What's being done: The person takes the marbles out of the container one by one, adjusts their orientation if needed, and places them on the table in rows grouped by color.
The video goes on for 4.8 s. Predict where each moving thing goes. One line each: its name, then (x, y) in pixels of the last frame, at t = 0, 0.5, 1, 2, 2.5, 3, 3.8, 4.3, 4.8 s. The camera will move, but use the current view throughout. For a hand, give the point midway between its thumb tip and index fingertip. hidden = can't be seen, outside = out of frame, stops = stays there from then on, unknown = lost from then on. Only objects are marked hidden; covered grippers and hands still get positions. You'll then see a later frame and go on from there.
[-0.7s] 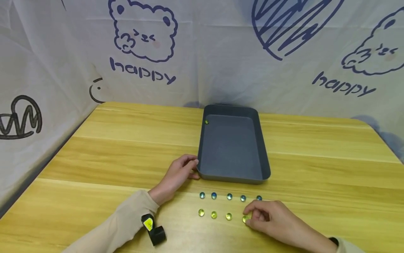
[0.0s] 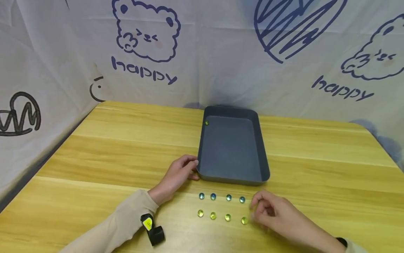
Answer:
yellow glass marble: (206, 123) (206, 123) (206, 123) (206, 123) (206, 123) (206, 123) (206, 124) (207, 123) (208, 114)
right hand: (247, 206) (248, 169) (244, 148) (220, 114) (209, 119) (206, 122) (205, 123) (206, 122) (206, 116)

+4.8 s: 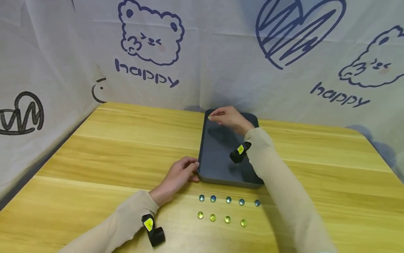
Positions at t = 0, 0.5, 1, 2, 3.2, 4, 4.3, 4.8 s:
yellow glass marble: (210, 117) (211, 121) (219, 129) (235, 138) (252, 183) (261, 206) (263, 214) (262, 219)
right hand: (207, 118) (210, 121) (217, 129) (231, 138) (248, 180) (257, 201) (258, 208) (258, 213)

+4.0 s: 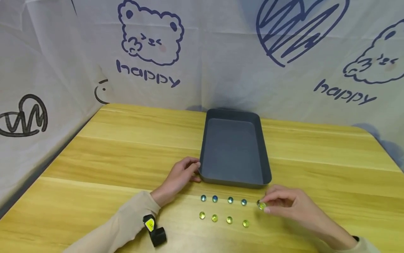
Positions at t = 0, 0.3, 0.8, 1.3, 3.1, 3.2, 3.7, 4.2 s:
yellow glass marble: (262, 206) (265, 214) (264, 219) (263, 223) stops
right hand: (258, 201) (260, 208) (260, 213) (259, 218) stops

